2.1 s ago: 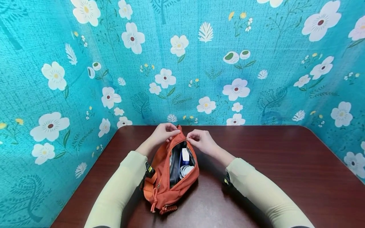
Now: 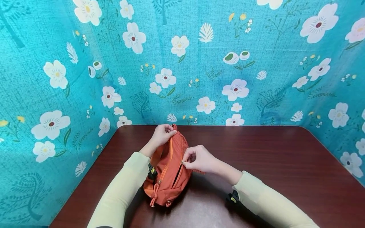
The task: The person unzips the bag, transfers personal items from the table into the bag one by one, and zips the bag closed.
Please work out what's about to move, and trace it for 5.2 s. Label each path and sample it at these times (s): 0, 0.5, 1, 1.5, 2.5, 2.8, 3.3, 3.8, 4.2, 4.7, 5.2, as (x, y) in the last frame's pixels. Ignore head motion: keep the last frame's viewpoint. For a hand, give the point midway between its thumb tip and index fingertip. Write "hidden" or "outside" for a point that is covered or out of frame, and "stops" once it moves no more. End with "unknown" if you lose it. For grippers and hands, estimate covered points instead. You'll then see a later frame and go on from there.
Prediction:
left hand: (177, 132) (177, 134) (180, 147) (185, 154) (184, 153) (183, 153) (183, 154) (174, 164) (170, 181) (172, 180) (170, 178)
right hand: (186, 164) (185, 170) (186, 170) (186, 170) (179, 189) (179, 187) (190, 162) (193, 138) (186, 134) (183, 137) (190, 137)

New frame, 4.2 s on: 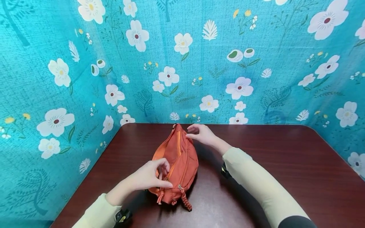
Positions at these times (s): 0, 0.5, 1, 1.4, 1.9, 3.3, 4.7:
orange zippered waist bag: (179, 167) (179, 166) (180, 165) (183, 166) (186, 165) (188, 168) (192, 169)
left hand: (173, 179) (175, 179) (172, 176) (170, 172) (168, 165) (170, 167) (174, 163)
right hand: (189, 133) (186, 135) (193, 135) (208, 141) (218, 150) (222, 157) (228, 164)

